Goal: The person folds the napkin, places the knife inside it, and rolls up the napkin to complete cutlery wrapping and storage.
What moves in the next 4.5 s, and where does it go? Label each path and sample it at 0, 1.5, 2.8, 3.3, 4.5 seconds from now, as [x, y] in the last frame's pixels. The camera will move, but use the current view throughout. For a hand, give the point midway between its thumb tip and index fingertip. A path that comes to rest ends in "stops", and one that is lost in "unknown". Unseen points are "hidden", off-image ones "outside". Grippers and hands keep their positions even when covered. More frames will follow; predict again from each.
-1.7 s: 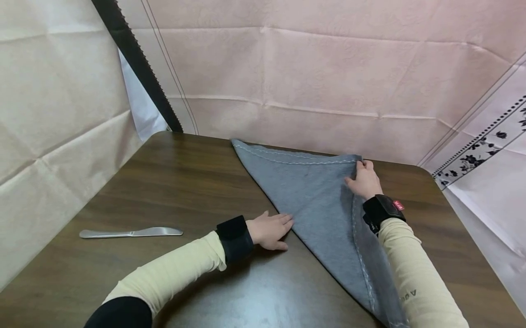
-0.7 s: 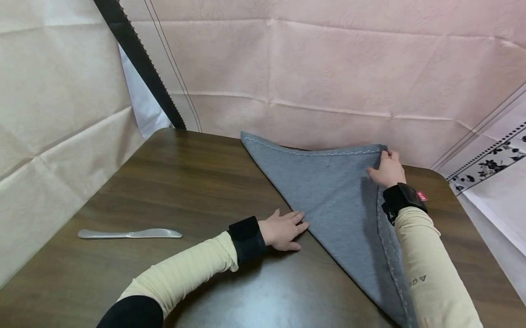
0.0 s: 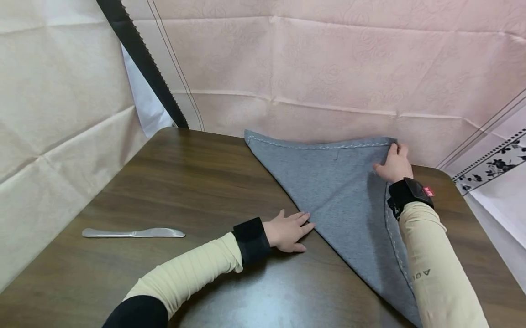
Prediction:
gray cloth napkin: [349, 191] [325, 208] [308, 210] [309, 212] [303, 214]
left hand: [309, 237] [315, 264] [290, 245] [254, 227] [170, 217]
right hand: [384, 154] [348, 215] [341, 218] [354, 249] [435, 260]

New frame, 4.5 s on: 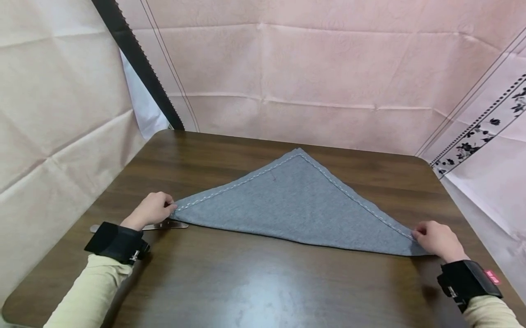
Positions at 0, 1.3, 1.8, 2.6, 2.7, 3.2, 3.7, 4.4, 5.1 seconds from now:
silver table knife: [146, 227] [146, 227] [146, 227] [139, 227] [138, 228] [136, 224] [146, 221] [179, 212] [210, 206]
left hand: [172, 209] [208, 229] [187, 221] [130, 228] [130, 229] [132, 230] [144, 229] [178, 218] [208, 209]
right hand: [413, 235] [376, 251] [352, 244] [336, 245] stops

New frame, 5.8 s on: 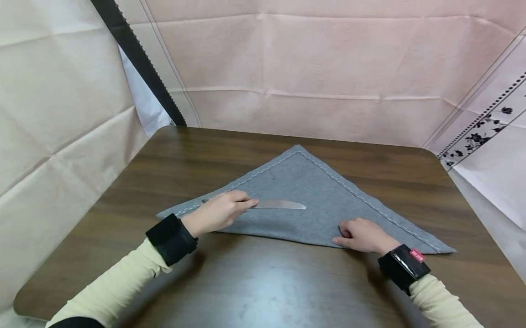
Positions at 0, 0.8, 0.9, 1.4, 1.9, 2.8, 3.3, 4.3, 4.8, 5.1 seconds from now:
silver table knife: [256, 204] [304, 214] [307, 215] [316, 220] [314, 233] [313, 234] [307, 232] [306, 238] stops
left hand: [251, 207] [288, 213] [291, 214] [301, 219] [298, 232] [297, 233] [263, 228] [262, 231] [249, 220] [199, 210]
right hand: [339, 240] [340, 241] [341, 243] [343, 245] [343, 244] [342, 240] [341, 238] [342, 240] [328, 243] [310, 243]

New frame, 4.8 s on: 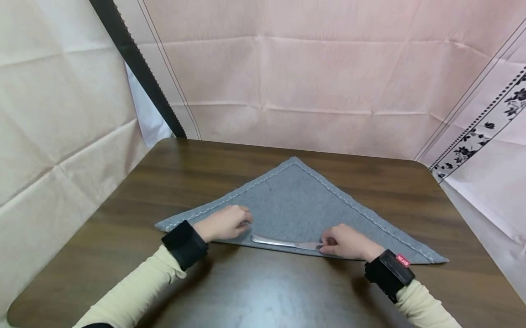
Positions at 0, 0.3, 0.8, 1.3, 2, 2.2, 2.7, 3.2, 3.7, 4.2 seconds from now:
left hand: [245, 228] [197, 218] [167, 225] [174, 213] [208, 210] [211, 210] [206, 209] [209, 206] [211, 208] [228, 216]
right hand: [323, 251] [305, 250] [278, 245] [278, 244] [212, 215] [206, 217] [219, 212] [217, 212] [231, 210] [268, 206]

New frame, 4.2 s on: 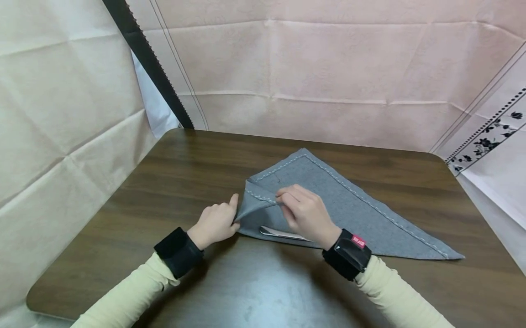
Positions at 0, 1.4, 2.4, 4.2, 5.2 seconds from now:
left hand: [236, 209] [267, 232] [274, 240] [304, 197] [343, 256]
right hand: [278, 201] [353, 231] [351, 246] [353, 250] [398, 249]

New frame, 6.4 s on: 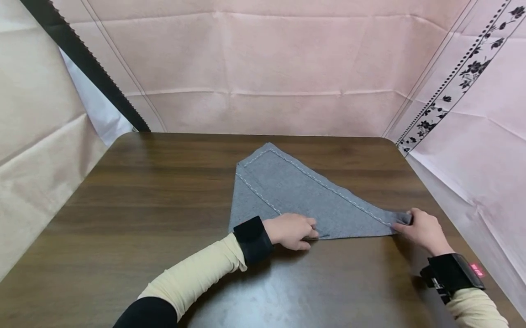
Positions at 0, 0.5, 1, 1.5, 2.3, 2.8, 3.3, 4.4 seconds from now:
left hand: [313, 243] [369, 220] [374, 207] [349, 199] [287, 193] [249, 198] [232, 214] [222, 229]
right hand: [398, 226] [386, 218] [380, 219] [372, 221] [341, 223] [325, 224] [311, 233] [314, 236]

